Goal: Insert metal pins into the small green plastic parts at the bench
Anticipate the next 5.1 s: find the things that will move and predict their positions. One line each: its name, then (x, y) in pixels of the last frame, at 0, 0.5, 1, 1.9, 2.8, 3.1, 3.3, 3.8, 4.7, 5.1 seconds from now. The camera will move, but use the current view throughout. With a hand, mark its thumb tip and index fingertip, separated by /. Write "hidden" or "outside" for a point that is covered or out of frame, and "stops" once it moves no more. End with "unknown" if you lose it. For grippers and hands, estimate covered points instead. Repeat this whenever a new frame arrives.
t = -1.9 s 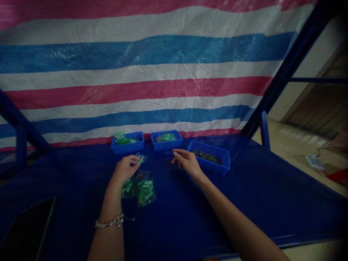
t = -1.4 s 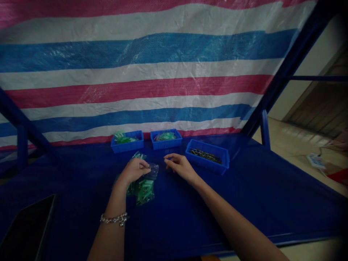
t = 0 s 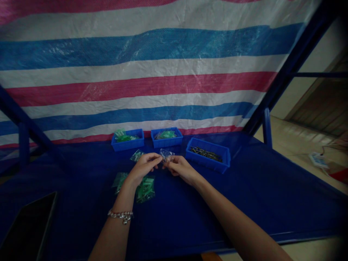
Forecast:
bag of green plastic parts: (169, 134) (169, 134) (169, 134) (169, 134) (169, 134) (169, 134) (163, 133) (163, 124) (124, 137) (124, 137)
small bag of clear parts: (166, 157) (167, 155) (165, 155) (166, 162) (160, 137) (159, 137) hidden hidden hidden hidden
left hand: (163, 159)/(164, 160) (163, 160)/(163, 161) (160, 157)/(159, 156) (165, 162)/(163, 165) (155, 154)/(153, 153) (154, 154)/(153, 153) (154, 155)/(154, 154) (154, 156)/(155, 156) (137, 157)/(140, 152) (143, 161)/(142, 156)
right hand: (164, 163)/(165, 168) (164, 162)/(166, 166) (165, 162)/(167, 162) (170, 154)/(166, 150) (163, 133)/(165, 136) (169, 134)/(171, 138) (167, 136)/(169, 137) (167, 126)/(169, 128) (147, 151)/(144, 148) (158, 165)/(155, 164)

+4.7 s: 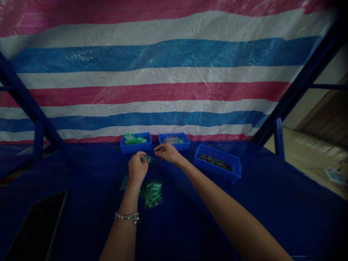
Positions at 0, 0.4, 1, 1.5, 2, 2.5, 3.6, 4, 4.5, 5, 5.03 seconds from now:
small bag of green plastic parts: (148, 159) (150, 160) (164, 158) (170, 161) (173, 160) (169, 159) (179, 139) (173, 135) (165, 131) (138, 139) (138, 139)
left hand: (145, 160)/(148, 155) (151, 164)/(149, 159) (160, 159)/(159, 158) (164, 156)/(166, 159) (163, 154)/(163, 168) (166, 160)/(164, 162) (153, 155)/(152, 155) (155, 158)/(155, 157) (156, 160)/(157, 157) (151, 160)/(153, 156) (150, 160)/(152, 156)
right hand: (155, 154)/(153, 152) (166, 170)/(163, 168) (169, 165)/(170, 157) (173, 161)/(172, 164) (176, 160)/(174, 157) (174, 163)/(171, 159) (163, 134)/(162, 132) (180, 135)/(179, 135) (167, 127)/(169, 129) (151, 153)/(151, 155) (152, 160)/(152, 161)

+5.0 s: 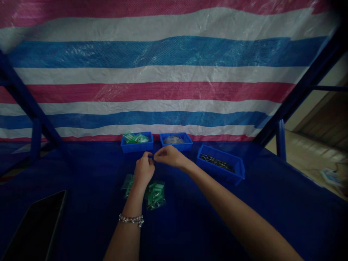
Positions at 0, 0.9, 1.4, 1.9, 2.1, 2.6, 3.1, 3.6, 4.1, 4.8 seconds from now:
bag of green plastic parts: (156, 194) (174, 168) (171, 165) (169, 164) (170, 164) (166, 156) (171, 156) (167, 156) (141, 137) (138, 137)
bag of green plastic parts: hidden (156, 197) (156, 197) (156, 197) (156, 197) (156, 197) (156, 197) (156, 197) (156, 197) (154, 189)
left hand: (151, 160)/(154, 155) (174, 165)/(171, 163) (171, 166)/(166, 155) (165, 163)/(164, 162) (164, 162)/(164, 162) (165, 157)/(163, 158) (162, 153)/(168, 156) (163, 163)/(164, 160) (141, 140)/(138, 131) (143, 155)/(144, 151)
right hand: (154, 160)/(154, 161) (173, 164)/(174, 164) (174, 164)/(173, 165) (174, 167)/(173, 166) (174, 167)/(173, 166) (176, 165)/(176, 157) (176, 165)/(176, 160) (175, 166)/(175, 162) (170, 171)/(167, 167) (160, 193)/(154, 190)

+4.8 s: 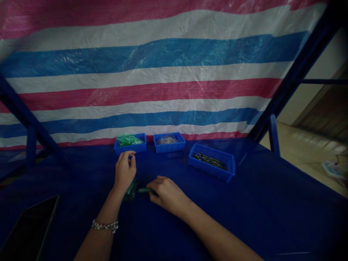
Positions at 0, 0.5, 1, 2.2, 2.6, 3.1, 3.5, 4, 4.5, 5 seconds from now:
bag of green plastic parts: (145, 191) (159, 169) (158, 168) (155, 166) (158, 163) (159, 163) (159, 164) (145, 153) (132, 140) (132, 140)
bag of green plastic parts: (130, 190) (130, 190) (130, 190) (130, 190) (130, 190) (130, 190) (130, 190) (130, 190) (130, 190) (132, 167)
left hand: (135, 157)/(136, 154) (155, 166)/(154, 165) (155, 165)/(154, 167) (152, 167)/(152, 172) (152, 167)/(152, 164) (153, 168)/(152, 164) (154, 170)/(153, 167) (142, 156)/(140, 154) (126, 174)/(123, 168) (136, 172)/(134, 166)
right hand: (151, 195)/(146, 192) (159, 168)/(158, 172) (159, 168)/(158, 172) (158, 176)/(156, 158) (158, 169)/(158, 163) (158, 169)/(157, 167) (158, 169)/(156, 167) (158, 170)/(159, 163) (158, 170)/(158, 164) (157, 171)/(157, 167)

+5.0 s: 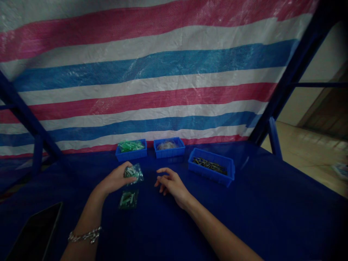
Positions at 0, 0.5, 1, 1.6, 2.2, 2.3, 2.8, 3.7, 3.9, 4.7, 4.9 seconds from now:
bag of green plastic parts: (133, 173) (155, 171) (156, 170) (157, 170) (156, 172) (157, 172) (158, 172) (131, 146) stops
bag of green plastic parts: (128, 199) (128, 199) (128, 199) (128, 199) (128, 199) (128, 199) (128, 199) (128, 199) (128, 199) (157, 166) (163, 170)
left hand: (137, 178)/(135, 172) (161, 174)/(156, 165) (153, 164)/(153, 164) (155, 170)/(155, 168) (150, 169)/(155, 169) (152, 170)/(155, 169) (155, 171)/(156, 169) (127, 160)/(124, 156) (129, 192)/(131, 183) (154, 167)/(149, 167) (162, 169)/(156, 170)
right hand: (157, 176)/(158, 173) (164, 170)/(163, 172) (165, 169)/(164, 171) (166, 169)/(166, 170) (166, 179)/(162, 172) (167, 180)/(161, 172) (167, 180)/(162, 173) (166, 177)/(164, 168) (165, 178)/(162, 170) (167, 165)/(167, 166) (169, 164)/(168, 169)

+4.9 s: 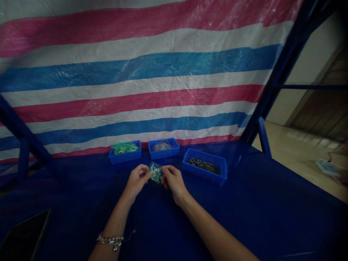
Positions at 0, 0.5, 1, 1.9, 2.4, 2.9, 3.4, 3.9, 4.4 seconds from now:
blue bin of metal pins: (204, 166) (204, 166) (204, 166) (204, 166) (204, 166) (204, 166) (173, 169) (155, 170) (155, 164)
bag of green plastic parts: (156, 173) (156, 175) (156, 174) (156, 171) (143, 158) (126, 148) stops
left hand: (155, 171)/(150, 173) (150, 166)/(151, 172) (148, 166)/(149, 172) (148, 165)/(154, 179) (141, 161)/(140, 166) unknown
right hand: (162, 166)/(161, 170) (164, 169)/(164, 172) (163, 169)/(165, 172) (162, 168)/(161, 169) (161, 177)/(157, 166) (205, 150)/(204, 147) (186, 159)/(186, 160) (171, 166)/(172, 161) (172, 165)/(173, 154)

